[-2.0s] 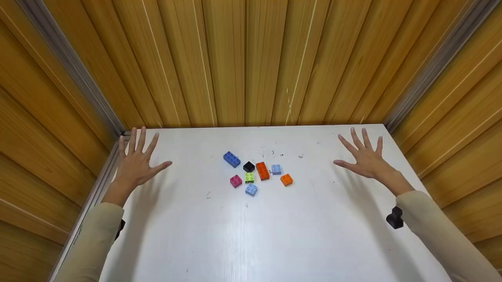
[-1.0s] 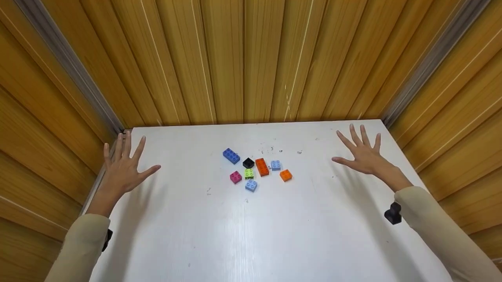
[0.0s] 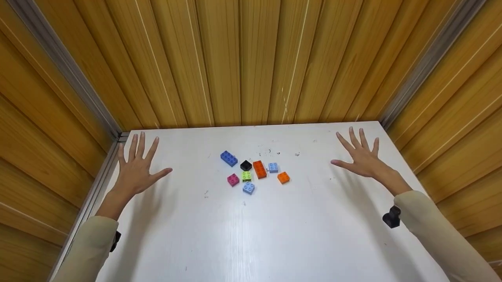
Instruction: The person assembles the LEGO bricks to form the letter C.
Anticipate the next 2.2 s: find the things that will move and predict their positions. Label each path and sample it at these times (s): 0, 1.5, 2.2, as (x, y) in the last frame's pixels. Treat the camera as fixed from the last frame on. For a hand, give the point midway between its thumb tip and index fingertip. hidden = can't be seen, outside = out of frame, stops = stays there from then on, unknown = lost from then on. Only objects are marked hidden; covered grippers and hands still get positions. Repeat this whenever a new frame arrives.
left hand: (169, 156) (202, 166) (219, 163)
right hand: (339, 150) (310, 165) (264, 163)

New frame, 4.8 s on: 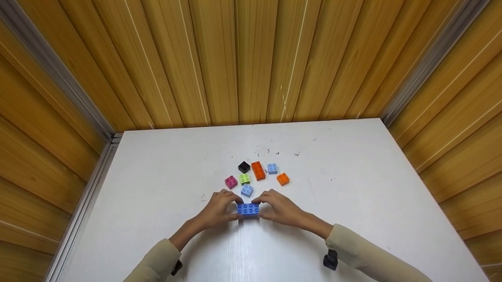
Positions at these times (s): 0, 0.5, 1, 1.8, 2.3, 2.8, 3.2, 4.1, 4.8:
small orange square LEGO brick: (283, 179) (283, 179) (283, 179) (283, 179) (284, 186) (286, 190) (275, 201) (266, 209) (265, 209)

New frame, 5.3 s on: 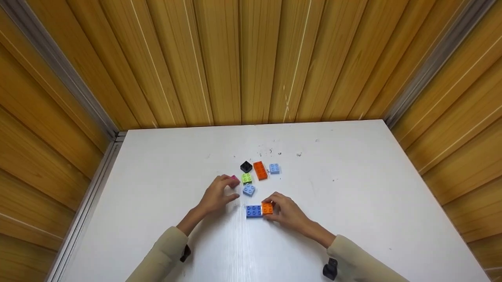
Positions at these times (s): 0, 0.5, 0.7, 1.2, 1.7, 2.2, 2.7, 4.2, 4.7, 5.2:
pink square LEGO brick: (235, 181) (233, 181) (233, 181) (234, 188) (243, 200) (245, 208) (246, 209) (247, 214) stops
left hand: (244, 192) (238, 183) (238, 184) (241, 191) (250, 203) (252, 211) (253, 212) (249, 194) (252, 194) (247, 198)

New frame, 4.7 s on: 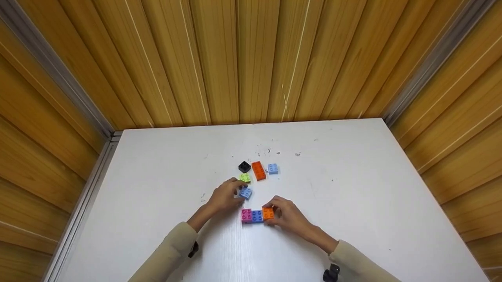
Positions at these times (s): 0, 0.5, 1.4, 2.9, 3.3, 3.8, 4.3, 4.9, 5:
light blue square LEGO brick: (246, 193) (241, 196) (243, 210) stops
lime green square LEGO brick: (245, 178) (245, 178) (245, 178) (245, 178) (245, 178) (245, 178) (246, 180) (244, 187) (242, 188)
left hand: (250, 195) (245, 199) (247, 213) (250, 216) (251, 213) (243, 184) (250, 184) (248, 191) (247, 192)

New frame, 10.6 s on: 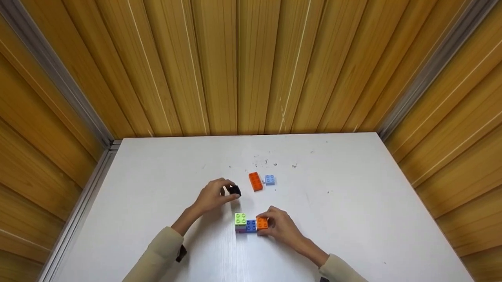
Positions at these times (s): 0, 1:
black square LEGO brick: (234, 190) (238, 215)
left hand: (241, 195) (246, 220)

